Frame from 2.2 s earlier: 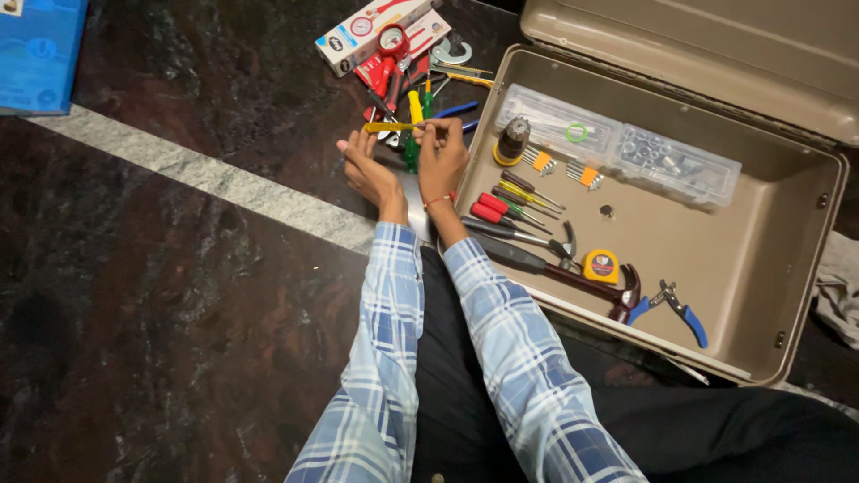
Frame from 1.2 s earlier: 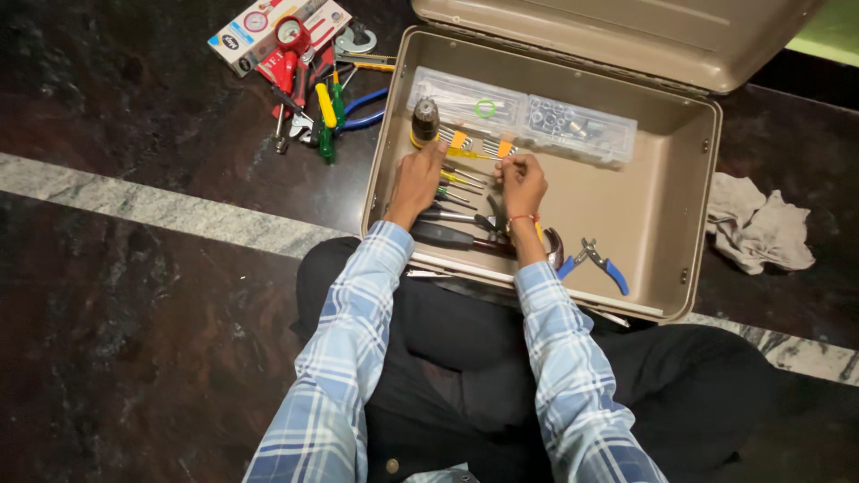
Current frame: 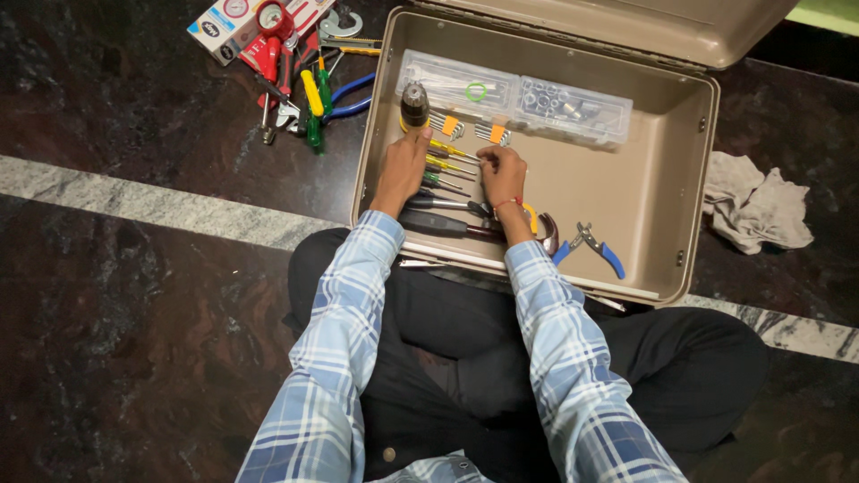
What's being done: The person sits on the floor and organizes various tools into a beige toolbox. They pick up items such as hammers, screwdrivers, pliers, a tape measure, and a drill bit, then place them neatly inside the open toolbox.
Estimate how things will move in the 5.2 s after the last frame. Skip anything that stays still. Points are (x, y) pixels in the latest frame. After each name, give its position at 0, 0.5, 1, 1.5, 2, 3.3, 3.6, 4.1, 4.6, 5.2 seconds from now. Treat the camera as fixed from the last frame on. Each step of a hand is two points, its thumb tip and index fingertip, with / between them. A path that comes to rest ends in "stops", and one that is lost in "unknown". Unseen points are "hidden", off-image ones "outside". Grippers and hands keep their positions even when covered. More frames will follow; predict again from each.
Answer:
black-handled small screwdriver: (275, 93) (275, 93) (275, 93) (275, 93) (263, 110) (388, 98) (452, 131) (458, 158) (452, 160) (458, 165)
left hand: (426, 130)/(425, 134) (420, 123)/(421, 124) (237, 107)/(272, 101) (224, 121)/(270, 120) (228, 124)/(274, 122) (381, 104)/(376, 102) (435, 129)/(428, 115) (434, 152)/(434, 146) (431, 157)/(436, 149) (444, 170)/(441, 157)
right hand: (484, 160)/(482, 153) (488, 145)/(489, 136) (319, 104)/(317, 92) (276, 110)/(275, 103) (281, 127)/(273, 110) (405, 110)/(400, 98) (472, 139)/(468, 128) (481, 157)/(476, 148) (472, 159)/(461, 147) (501, 162)/(492, 151)

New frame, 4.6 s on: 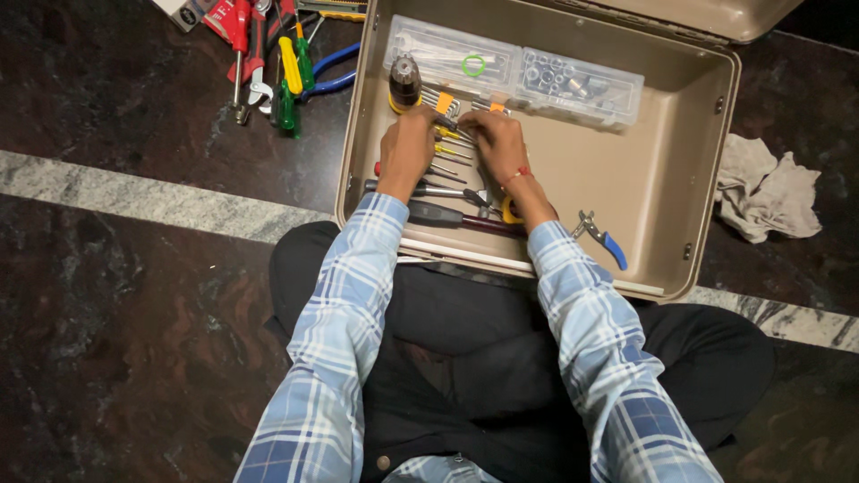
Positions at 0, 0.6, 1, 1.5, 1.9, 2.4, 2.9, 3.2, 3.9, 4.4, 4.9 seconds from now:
hex key set in orange holder: (444, 103) (444, 103) (444, 103) (510, 118) (519, 122) stops
hex key set in orange holder: (495, 109) (513, 108) (554, 133) stops
left hand: (428, 126)/(434, 116) (441, 139)/(439, 122) (440, 140)/(439, 123) (434, 140)/(432, 130) (431, 138)/(431, 129) (430, 135)/(429, 127) (478, 153)/(465, 140) (386, 153)/(391, 144) (207, 156)/(240, 119) (202, 115)/(240, 97) (201, 109)/(242, 94)
right hand: (476, 130)/(463, 116) (508, 132)/(499, 119) (495, 143)/(473, 110) (533, 148)/(517, 123) (530, 145)/(520, 123) (505, 150)/(490, 129) (479, 144)/(468, 117) (429, 169)/(419, 145) (241, 155)/(239, 127) (243, 108)/(247, 89) (269, 104)/(269, 67)

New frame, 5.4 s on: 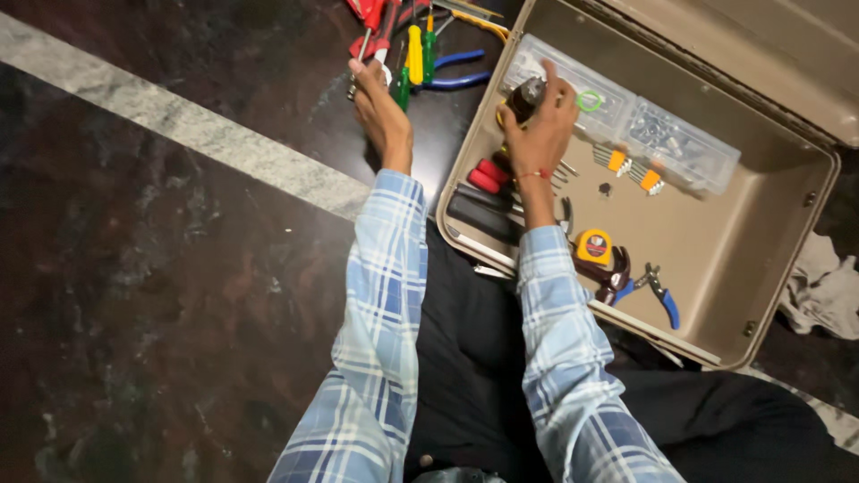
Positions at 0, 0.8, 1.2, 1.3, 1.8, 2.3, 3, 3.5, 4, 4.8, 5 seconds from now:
black and yellow cylindrical bit driver: (523, 102) (534, 98) (534, 100) (535, 99) (603, 138) (678, 213) (603, 185) (586, 189) (658, 213) (671, 215) (671, 215)
left hand: (355, 67)/(378, 60) (539, 86)/(526, 99) (540, 90)/(527, 99) (543, 92)/(529, 102) (609, 133)/(591, 146) (681, 203)/(657, 218) (535, 126)/(524, 138) (550, 131)/(532, 141) (543, 127)/(523, 145) (527, 120)/(499, 152) (524, 122)/(499, 158)
right hand: (506, 108)/(549, 60) (532, 94)/(545, 89) (532, 97)/(548, 86) (534, 99)/(551, 86) (581, 150)/(619, 131) (648, 217)/(682, 208) (623, 190)/(661, 178) (572, 201)/(596, 187) (633, 213)/(677, 205) (561, 199)/(564, 193) (560, 199)/(555, 196)

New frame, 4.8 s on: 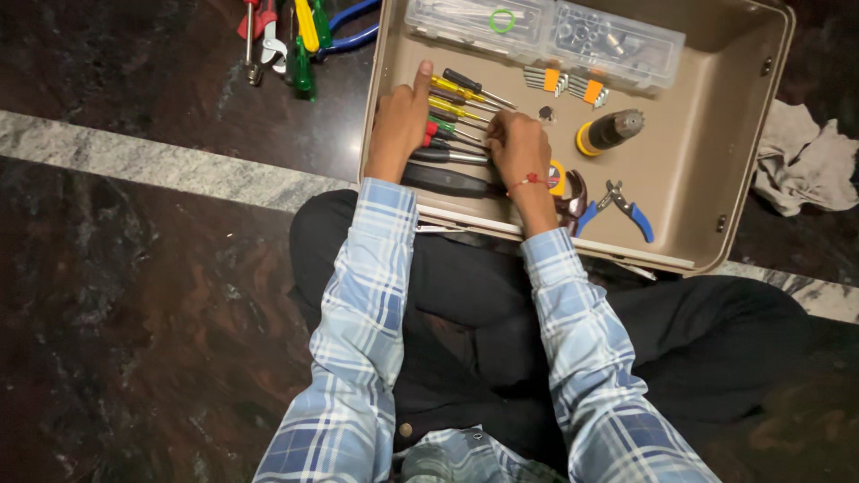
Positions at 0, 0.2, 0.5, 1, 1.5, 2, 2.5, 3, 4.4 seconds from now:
left hand: (426, 62)/(417, 103) (423, 65)/(418, 109) (421, 67)/(419, 117) (420, 66)/(420, 120) (415, 67)/(414, 109) (384, 54)/(410, 90) (401, 58)/(414, 100) (426, 72)/(417, 106) (441, 81)/(419, 108)
right hand: (491, 141)/(491, 133) (492, 140)/(485, 138) (485, 136)/(480, 136) (466, 134)/(459, 130) (449, 128)/(443, 121) (436, 148)/(436, 130) (427, 148)/(427, 129) (448, 133)/(445, 125) (459, 124)/(452, 113)

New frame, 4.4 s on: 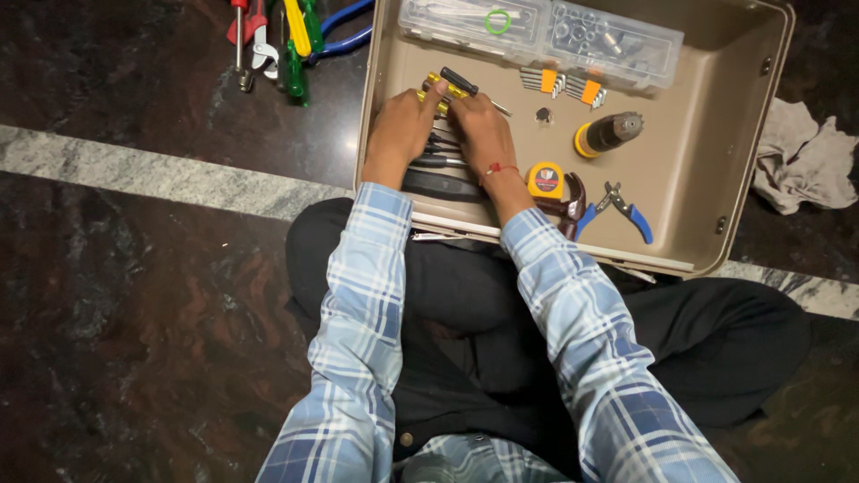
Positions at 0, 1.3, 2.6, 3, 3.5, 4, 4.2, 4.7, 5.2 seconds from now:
yellow-handled small screwdriver: (454, 89) (454, 89) (451, 90) (448, 90) (442, 93) (437, 100) (445, 103) (445, 102) (420, 79)
black-handled small screwdriver: (468, 87) (468, 87) (468, 87) (468, 87) (460, 87) (454, 87) (451, 83) (439, 90) (440, 93)
left hand: (442, 81)/(421, 108) (445, 79)/(407, 83) (437, 64)/(412, 64) (443, 74)/(413, 69) (445, 78)/(421, 68) (452, 83)/(411, 91) (451, 82)/(413, 91) (451, 82)/(418, 81) (459, 98)/(424, 70)
right hand: (462, 124)/(454, 113) (456, 116)/(449, 103) (463, 109)/(462, 104) (451, 111)/(446, 105) (457, 102)/(456, 96) (454, 110)/(448, 95) (465, 98)/(464, 85) (462, 98)/(456, 82) (456, 101)/(449, 88)

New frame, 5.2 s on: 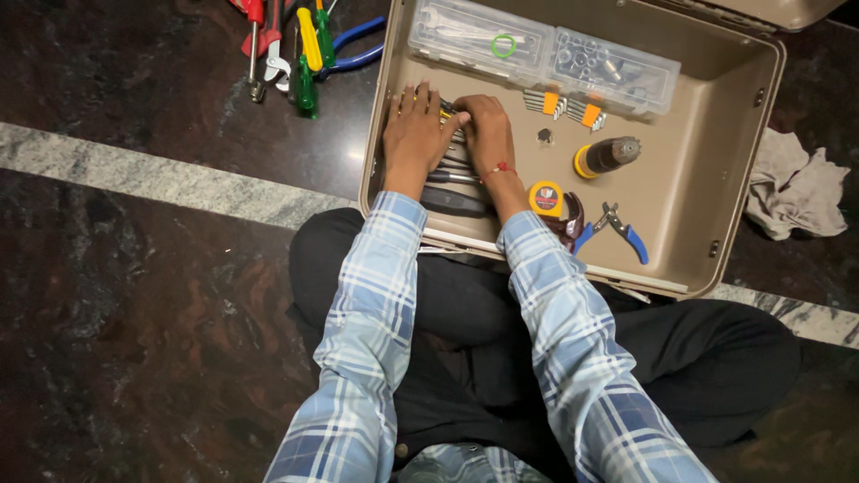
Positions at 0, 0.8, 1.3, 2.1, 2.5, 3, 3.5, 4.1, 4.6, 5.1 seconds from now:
black-handled small screwdriver: (448, 107) (449, 84) stops
green screwdriver with yellow collar: (321, 21) (321, 21) (321, 21) (321, 21) (321, 21) outside outside outside outside (479, 75)
left hand: (466, 113)/(433, 85) (398, 60)/(420, 53) (238, 14)/(285, 25) (267, 5)/(326, 38) (270, 9)/(323, 30) (272, 12)/(322, 27) (286, 14)/(321, 36) (294, 33)/(286, 36) (344, 26)/(337, 8) (430, 84)/(442, 54)
right hand: (464, 116)/(458, 104) (461, 106)/(452, 81) (311, 60)/(300, 14) (308, 33)/(321, 21) (306, 39)/(316, 18) (313, 39)/(318, 18) (301, 29)/(305, 18) (297, 26)/outside outside (545, 74)/(553, 72)

